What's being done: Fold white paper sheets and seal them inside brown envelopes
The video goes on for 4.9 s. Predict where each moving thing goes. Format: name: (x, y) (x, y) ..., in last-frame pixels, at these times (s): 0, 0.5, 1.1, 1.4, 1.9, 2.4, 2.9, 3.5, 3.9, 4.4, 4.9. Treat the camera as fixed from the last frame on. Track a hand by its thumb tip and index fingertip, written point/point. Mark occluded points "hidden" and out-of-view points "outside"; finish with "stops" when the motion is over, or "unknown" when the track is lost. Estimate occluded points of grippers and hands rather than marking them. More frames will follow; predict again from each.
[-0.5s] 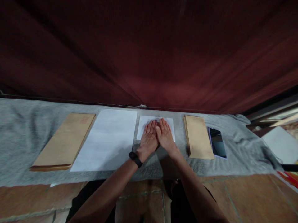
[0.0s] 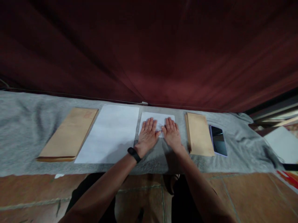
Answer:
folded white paper sheet: (158, 125) (158, 125) (159, 124) (163, 120) (156, 119) (157, 126) stops
left hand: (159, 132)/(156, 121) (159, 133)/(155, 122) (159, 132)/(155, 121) (164, 133)/(161, 120) (158, 123)/(166, 126) (169, 139)/(172, 144) (162, 143)/(162, 132) (153, 139)/(153, 127) (150, 137)/(148, 127) (157, 132)/(159, 122) (150, 128)/(148, 119)
right hand: (163, 128)/(167, 120) (173, 127)/(178, 121) (172, 125)/(173, 128) (180, 116)/(176, 117) (169, 123)/(166, 123) (173, 129)/(172, 125) (163, 130)/(161, 123) (160, 139)/(162, 129) (169, 137)/(175, 129) (157, 128)/(158, 121) (166, 128)/(171, 121)

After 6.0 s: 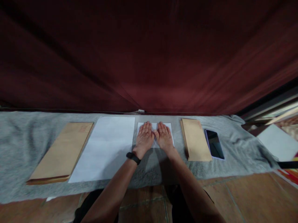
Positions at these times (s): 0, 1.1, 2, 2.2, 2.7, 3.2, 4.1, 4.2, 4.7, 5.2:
left hand: (152, 133)/(150, 125) (155, 148)/(155, 137) (158, 159)/(158, 146) (157, 160)/(157, 147) (158, 152)/(159, 141) (158, 139)/(159, 130) (153, 134)/(151, 126) (152, 134)/(150, 125) (150, 135)/(144, 127) (156, 149)/(158, 137)
right hand: (156, 132)/(158, 125) (157, 146)/(158, 136) (159, 153)/(158, 141) (158, 155)/(157, 143) (160, 152)/(160, 142) (158, 153)/(160, 142) (157, 136)/(157, 128) (157, 135)/(159, 127) (164, 135)/(170, 128) (154, 145)/(155, 135)

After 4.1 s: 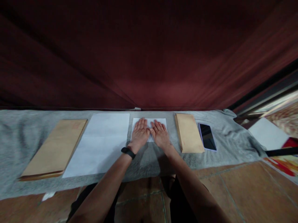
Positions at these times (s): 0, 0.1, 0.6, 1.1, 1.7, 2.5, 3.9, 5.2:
folded white paper sheet: (149, 130) (149, 130) (149, 130) (149, 130) (149, 130) (149, 130) (162, 105) (147, 143)
left hand: (147, 129)/(146, 121) (146, 129)/(144, 121) (144, 130)/(138, 122) (151, 143)/(152, 131) (150, 144)/(150, 133) (147, 130)/(148, 122) (129, 117)/(127, 110) (146, 141)/(148, 133)
right hand: (151, 130)/(152, 123) (152, 130)/(153, 122) (158, 130)/(165, 123) (149, 139)/(150, 130) (156, 138)/(159, 128) (149, 127)/(148, 121) (180, 115)/(178, 112) (160, 161)/(151, 154)

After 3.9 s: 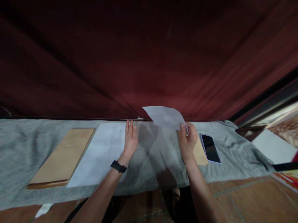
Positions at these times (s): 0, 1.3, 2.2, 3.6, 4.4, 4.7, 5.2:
folded white paper sheet: (166, 116) (151, 153) (152, 145) (151, 142) stops
left hand: (135, 127)/(133, 120) (149, 151)/(152, 143) (141, 147)/(141, 150) (140, 140)/(139, 142) (141, 139)/(138, 140) (140, 139)/(138, 140) (156, 146)/(152, 137)
right hand: (182, 126)/(180, 123) (164, 172)/(155, 165) (162, 146)/(163, 148) (160, 139)/(165, 140) (148, 146)/(148, 138) (149, 147)/(150, 138) (151, 150)/(150, 139)

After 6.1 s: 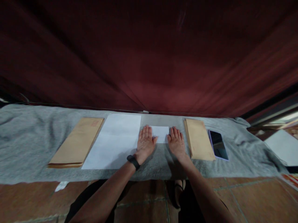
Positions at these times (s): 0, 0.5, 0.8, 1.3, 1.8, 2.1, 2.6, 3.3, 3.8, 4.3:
left hand: (156, 137)/(150, 128) (153, 137)/(151, 128) (154, 137)/(151, 128) (161, 143)/(160, 133) (162, 153)/(159, 141) (159, 153)/(161, 142) (158, 153)/(158, 142) (153, 146)/(149, 140) (158, 139)/(160, 129) (156, 137)/(152, 127)
right hand: (170, 136)/(172, 128) (155, 146)/(156, 136) (160, 146)/(163, 136) (165, 147)/(167, 138) (165, 145)/(166, 136) (151, 150)/(152, 139) (157, 152)/(159, 141) (166, 149)/(168, 140) (159, 138)/(160, 131) (163, 136)/(166, 129)

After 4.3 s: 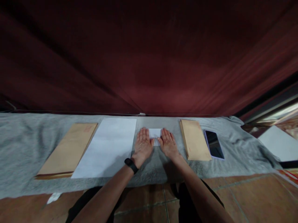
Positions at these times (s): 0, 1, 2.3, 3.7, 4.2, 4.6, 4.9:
left hand: (152, 140)/(147, 130) (157, 155)/(153, 142) (156, 156)/(152, 143) (162, 141)/(164, 133) (156, 141)/(155, 129) (151, 151)/(153, 138) (156, 157)/(157, 145)
right hand: (159, 139)/(162, 131) (156, 150)/(158, 139) (161, 154)/(163, 143) (162, 148)/(163, 140) (162, 151)/(162, 140) (160, 153)/(159, 141) (158, 156)/(157, 145)

